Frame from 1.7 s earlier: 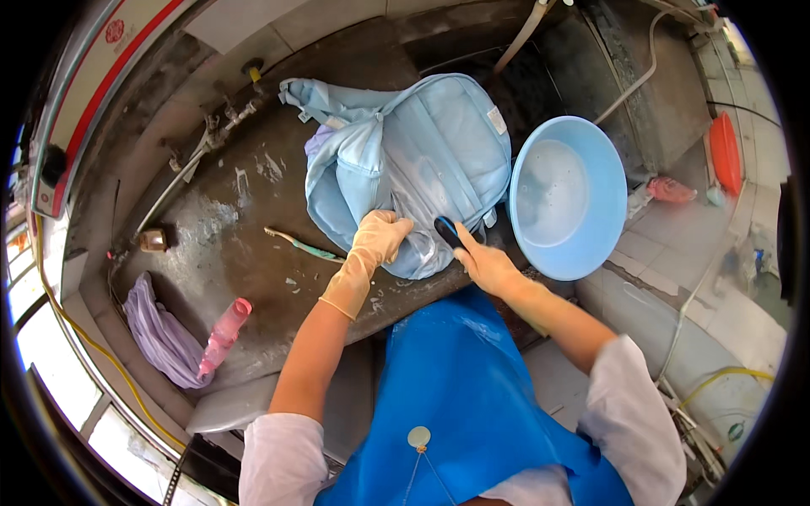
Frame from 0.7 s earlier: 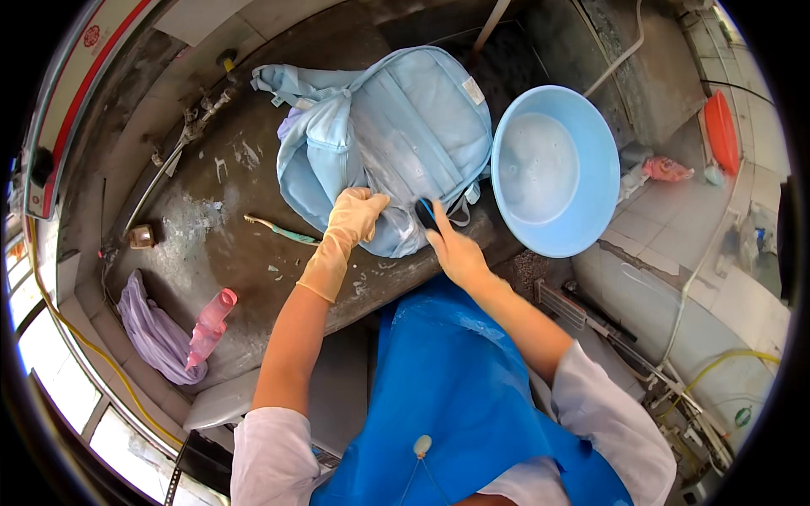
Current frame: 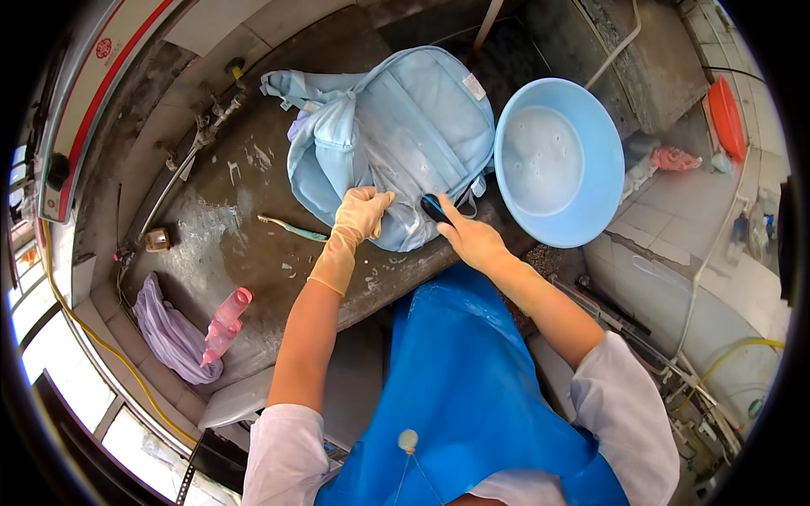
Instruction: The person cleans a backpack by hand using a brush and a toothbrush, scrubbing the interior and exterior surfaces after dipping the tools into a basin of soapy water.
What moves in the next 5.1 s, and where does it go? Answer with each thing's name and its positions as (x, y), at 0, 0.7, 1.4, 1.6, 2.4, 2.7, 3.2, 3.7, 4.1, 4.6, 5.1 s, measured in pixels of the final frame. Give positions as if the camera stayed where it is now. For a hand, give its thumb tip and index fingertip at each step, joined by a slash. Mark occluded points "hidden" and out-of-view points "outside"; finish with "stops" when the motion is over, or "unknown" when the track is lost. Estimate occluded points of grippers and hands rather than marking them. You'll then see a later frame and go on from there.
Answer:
light blue backpack: (390, 145) (398, 139) (384, 147) (391, 144) (388, 145) (384, 150) (385, 126) (376, 139) (362, 139) (390, 144) (384, 149)
blue and black scrub brush: (435, 210) (535, 161) (421, 227) (399, 177) (422, 236) (408, 227) (466, 161) (543, 172) (442, 192) (383, 221) (368, 172)
left hand: (390, 194)/(384, 211) (405, 201)/(390, 225) (389, 212)/(396, 224) (398, 207)/(401, 219) (395, 214)/(401, 229) (386, 215)/(393, 233) (395, 181)/(377, 188) (420, 167)/(406, 168) (345, 215)/(338, 212) (371, 229)/(374, 217) (366, 231)/(367, 230)
right hand: (431, 215)/(433, 186) (529, 175)/(540, 157) (430, 240)/(430, 203) (414, 215)/(416, 176) (427, 243)/(427, 206) (420, 244)/(420, 207) (469, 189)/(464, 158) (532, 194)/(521, 176) (440, 215)/(448, 193) (398, 237)/(393, 209) (380, 212)/(385, 180)

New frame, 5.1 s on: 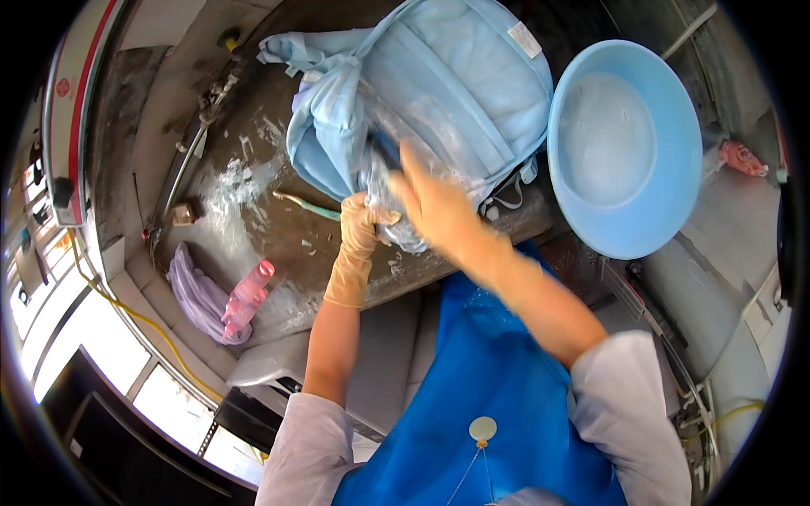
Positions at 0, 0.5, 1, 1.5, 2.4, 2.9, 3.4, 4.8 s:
blue and black scrub brush: (385, 149) (393, 115) (387, 202) (378, 138) (399, 86) (402, 88) (382, 95) (398, 167)
left hand: (388, 213)/(390, 211) (396, 215)/(400, 212) (392, 216)/(397, 215) (389, 216)/(396, 216) (390, 139)/(369, 153) (362, 163)/(344, 198) (325, 176)/(304, 196) (315, 169)/(307, 148)
right hand: (399, 199)/(407, 157) (395, 163)/(411, 128) (393, 203)/(405, 160) (387, 175)/(402, 143) (386, 116)/(411, 106) (389, 119)/(410, 116) (382, 124)/(401, 113) (386, 210)/(392, 198)

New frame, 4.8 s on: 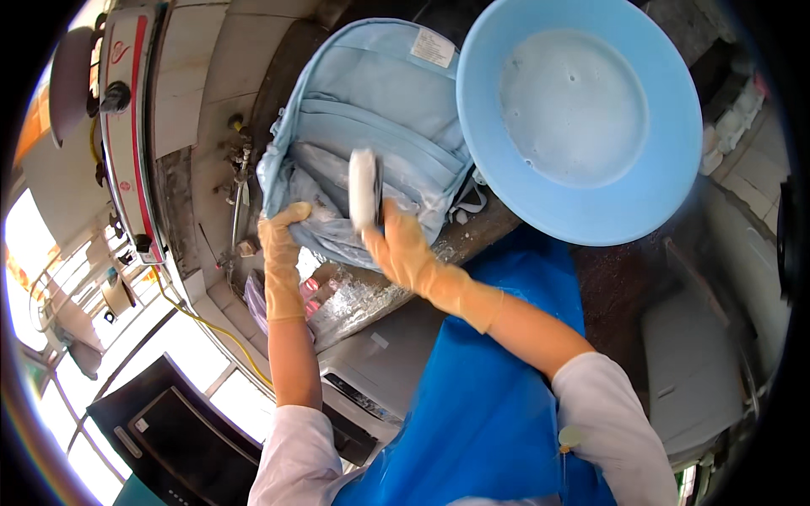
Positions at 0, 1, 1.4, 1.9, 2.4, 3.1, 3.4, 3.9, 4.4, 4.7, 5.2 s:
light blue backpack: (367, 142) (378, 143) (379, 145) (372, 147) (348, 154) (356, 140) (362, 126) (373, 120) (367, 118) (371, 124) (375, 127)
blue and black scrub brush: (367, 192) (367, 155) (365, 154) (366, 140) (365, 111) (351, 97) (354, 74) (585, 95) (350, 165) (389, 194) (392, 193)
left hand: (303, 206)/(301, 191) (325, 225)/(319, 207) (330, 234)/(333, 230) (334, 226)/(328, 203) (321, 223)/(308, 199) (322, 207)/(315, 193) (320, 201)/(325, 194) (338, 196)/(332, 174) (344, 196)/(344, 172) (347, 212)/(346, 180) (346, 210)/(346, 180)
right hand: (359, 228)/(369, 218) (371, 196)/(372, 182) (371, 193)/(378, 180) (376, 171)/(388, 155) (358, 160)/(367, 139) (357, 134)/(368, 111) (358, 120)/(381, 88) (597, 127)/(604, 92) (359, 177)/(361, 158) (391, 195)/(391, 179) (392, 194)/(389, 175)

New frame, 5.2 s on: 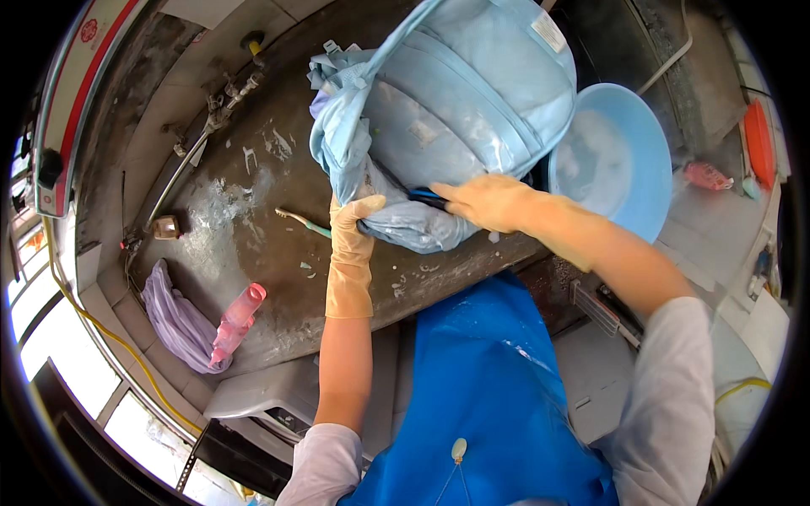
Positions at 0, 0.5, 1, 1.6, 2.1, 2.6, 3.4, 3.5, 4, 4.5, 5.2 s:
light blue backpack: (439, 123) (451, 117) (449, 112) (444, 108) (430, 106) (408, 115) (419, 111) (423, 104) (429, 108) (436, 104) (424, 112)
blue and black scrub brush: (428, 197) (397, 167) hidden hidden hidden (471, 155) (457, 171) (455, 174) (444, 186) (473, 183) (596, 186)
left hand: (372, 203)/(365, 168) (381, 197)/(377, 164) (387, 184)/(380, 157) (405, 170)/(376, 160) (416, 159)/(389, 154) (402, 163)/(375, 159) (399, 165)/(366, 158) (407, 165)/(375, 158) (385, 181)/(368, 175) (381, 178)/(363, 167) (348, 203)/(347, 180)
right hand: (435, 198)/(423, 177) (418, 187)/(405, 163) (401, 158)/(395, 142) (425, 158)/(422, 141) (452, 121)/(442, 101) (466, 158)/(453, 144) (458, 157)/(443, 144) (437, 140)/(426, 128) (443, 180)/(430, 159) (499, 193)/(483, 165) (599, 211)/(601, 175)

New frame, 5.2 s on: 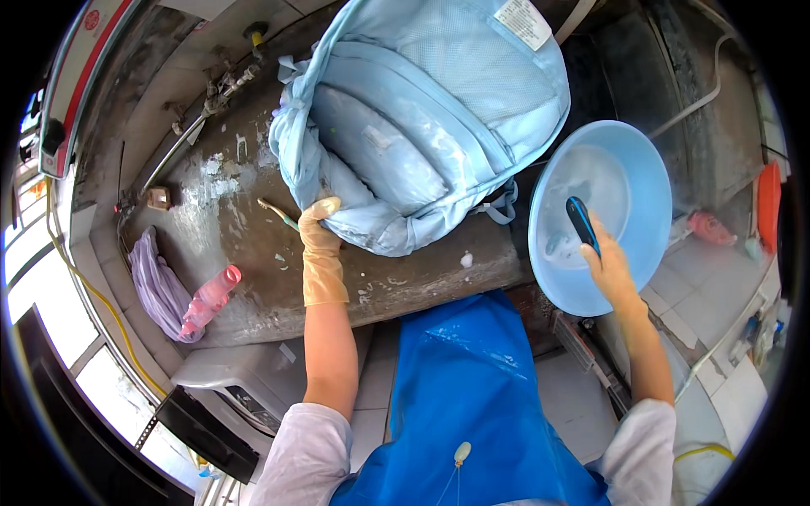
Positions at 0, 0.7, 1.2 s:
blue and black scrub brush: (582, 224) (401, 201) (415, 203)
left hand: (325, 204)/(329, 181) (343, 200)/(339, 169) (346, 209)/(347, 180)
right hand: (581, 250)/(589, 213) (407, 204)/(390, 183) (431, 219)/(410, 188)

